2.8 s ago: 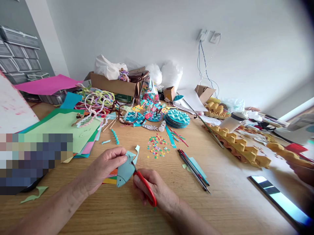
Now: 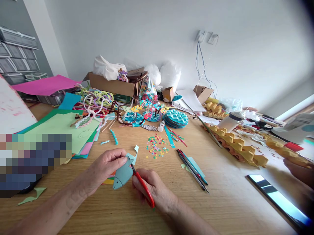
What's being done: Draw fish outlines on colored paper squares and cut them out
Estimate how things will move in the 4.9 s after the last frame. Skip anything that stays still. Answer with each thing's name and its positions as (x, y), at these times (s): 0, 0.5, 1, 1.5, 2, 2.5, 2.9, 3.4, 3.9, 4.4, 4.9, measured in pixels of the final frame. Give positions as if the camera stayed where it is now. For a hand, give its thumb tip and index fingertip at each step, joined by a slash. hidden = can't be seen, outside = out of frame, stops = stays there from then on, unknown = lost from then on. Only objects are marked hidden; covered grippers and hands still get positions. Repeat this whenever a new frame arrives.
light blue paper fish: (123, 174) (123, 174) (122, 175) (120, 177) (116, 179) (113, 181) (109, 184) (99, 190) (100, 189) (99, 188) (109, 174)
red-handled scissors: (143, 185) (143, 185) (142, 186) (142, 186) (141, 186) (141, 188) (141, 189) (140, 194) (142, 192) (150, 196) (165, 193)
small triangular light blue paper scrap: hidden hidden hidden hidden hidden hidden hidden hidden (122, 170) (123, 189) (123, 189)
left hand: (131, 158)/(128, 166) (130, 158)/(129, 166) (130, 158)/(127, 168) (132, 159)/(127, 169) (129, 162)/(122, 172) (128, 165)/(118, 171) (124, 168)/(119, 173) (118, 176)/(107, 178) (116, 178)/(107, 179) (106, 182)/(105, 180) (116, 169)/(116, 165)
right hand: (130, 176)/(139, 190) (130, 177)/(139, 190) (130, 177)/(140, 190) (130, 177)/(139, 191) (128, 179)/(138, 193) (128, 183)/(137, 194) (128, 186)/(140, 196) (126, 193)/(141, 199) (129, 190)/(142, 198) (148, 194)/(153, 196) (168, 193)/(170, 196)

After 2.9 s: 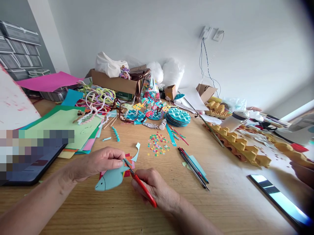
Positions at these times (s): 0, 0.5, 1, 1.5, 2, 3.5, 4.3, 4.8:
light blue paper fish: (111, 179) (102, 185) (103, 184) (102, 183) (111, 170) (113, 168) stops
red-handled scissors: (142, 185) (142, 190) (143, 188) (152, 192) (166, 190) stops
curved light blue paper scrap: (137, 151) (137, 151) (137, 151) (137, 151) (137, 151) (138, 152) (137, 153) (201, 142)
small triangular light blue paper scrap: hidden hidden (124, 166) (125, 184) (125, 184) hidden hidden hidden
left hand: (127, 164)/(121, 169) (120, 172)/(109, 173) (118, 173)/(110, 174) (108, 177)/(108, 175) (118, 165)/(118, 162) (120, 160)/(120, 161) stops
right hand: (130, 181)/(141, 191) (128, 188)/(142, 194) (131, 185)/(144, 193) (149, 190)/(154, 192) (170, 190)/(171, 193) (141, 149)/(136, 143) (143, 148)/(139, 147) (195, 139)/(195, 138)

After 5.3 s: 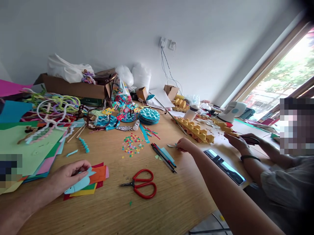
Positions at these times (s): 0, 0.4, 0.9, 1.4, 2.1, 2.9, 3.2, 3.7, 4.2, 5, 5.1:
light blue paper fish: (80, 183) (80, 183) (80, 182) (76, 175) (83, 180) (93, 170) (83, 157) (72, 153) (76, 150) (36, 133) (25, 125)
red-handled scissors: (141, 183) (141, 183) (139, 184) (138, 181) (109, 167) (117, 163) (118, 161) (115, 162) (120, 157) stops
left hand: (90, 172)/(89, 171) (90, 173)/(89, 172) (89, 173)/(89, 173) (87, 162)/(83, 165) (96, 170)/(94, 171) (91, 175)/(86, 179) (83, 163)/(83, 161) (70, 157)/(71, 151) (71, 156)/(72, 150) (26, 138)/(21, 131) (13, 133)/(7, 129)
right hand: (173, 143)/(173, 142) (176, 146)/(178, 144) (147, 185)/(143, 184) (143, 180)/(141, 182) (99, 174)/(104, 169) (108, 164)/(112, 162) (112, 163)/(114, 160) (111, 164)/(114, 163) (118, 156)/(119, 157) (118, 158)/(118, 159) (118, 158)/(117, 159)

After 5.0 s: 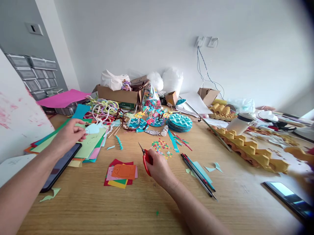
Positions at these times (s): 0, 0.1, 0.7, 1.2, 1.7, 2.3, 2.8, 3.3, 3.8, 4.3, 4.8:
light blue paper fish: (93, 129) (89, 122) (94, 140) (96, 142) stops
red-handled scissors: (146, 161) (146, 161) (144, 162) (145, 162) (141, 165) (139, 166) (140, 166) (144, 163) (142, 170) (144, 175) (144, 170)
orange paper piece: (124, 172) (124, 172) (124, 172) (124, 172) (126, 171) (125, 171) (125, 173) (123, 161) (118, 151) (126, 168) (128, 177)
left hand: (88, 131)/(85, 126) (82, 126)/(79, 123) (90, 141)/(90, 141) (95, 143)/(92, 146) (116, 172)/(122, 166) (117, 173)/(119, 168) (114, 171)/(117, 168) (119, 160)/(114, 162) (115, 152)/(114, 149) (122, 168)/(123, 164) (125, 177)/(129, 170)
right hand: (147, 161)/(147, 162) (147, 161)/(146, 162) (146, 161)/(145, 163) (145, 161)/(144, 163) (141, 167)/(140, 166) (139, 171)/(138, 168) (137, 170)/(139, 168) (144, 162)/(145, 166) (147, 170)/(148, 170) (144, 173)/(146, 172) (187, 170)/(186, 169)

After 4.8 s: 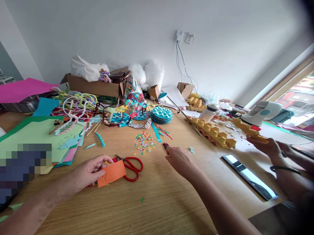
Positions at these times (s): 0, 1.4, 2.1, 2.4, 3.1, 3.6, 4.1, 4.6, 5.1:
orange paper piece: (112, 173) (115, 178) (126, 199) (130, 193) (131, 192) stops
clear pen with black ends: (168, 150) (125, 161) (143, 152) (161, 183) (155, 216) (147, 221) (147, 221) (145, 220) (144, 219)
left hand: (108, 174)/(113, 166) (108, 180)/(107, 175) (117, 199)/(120, 197) (113, 195)/(122, 194) (110, 213)/(126, 202) (113, 211)/(128, 201) (114, 211)/(129, 202) (114, 210)/(128, 201) (118, 212)/(128, 201)
right hand: (168, 157)/(168, 156) (133, 167)/(133, 167) (144, 158)/(138, 151) (156, 173)/(148, 169) (141, 200)/(139, 203) (136, 206)/(131, 206) (138, 203)/(132, 204) (134, 203)/(128, 205) (134, 204)/(129, 205)

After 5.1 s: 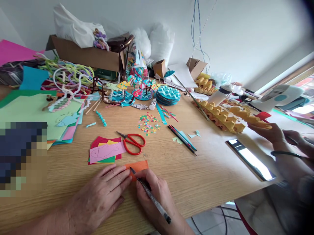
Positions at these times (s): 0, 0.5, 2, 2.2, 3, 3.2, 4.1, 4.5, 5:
clear pen with black ends: (151, 195) (151, 196) (157, 197) (157, 198) (151, 194) stops
right hand: (139, 181)/(134, 182) (141, 181)/(135, 182) (150, 180)/(143, 178) (150, 180)/(144, 179) (141, 181)/(135, 181) stops

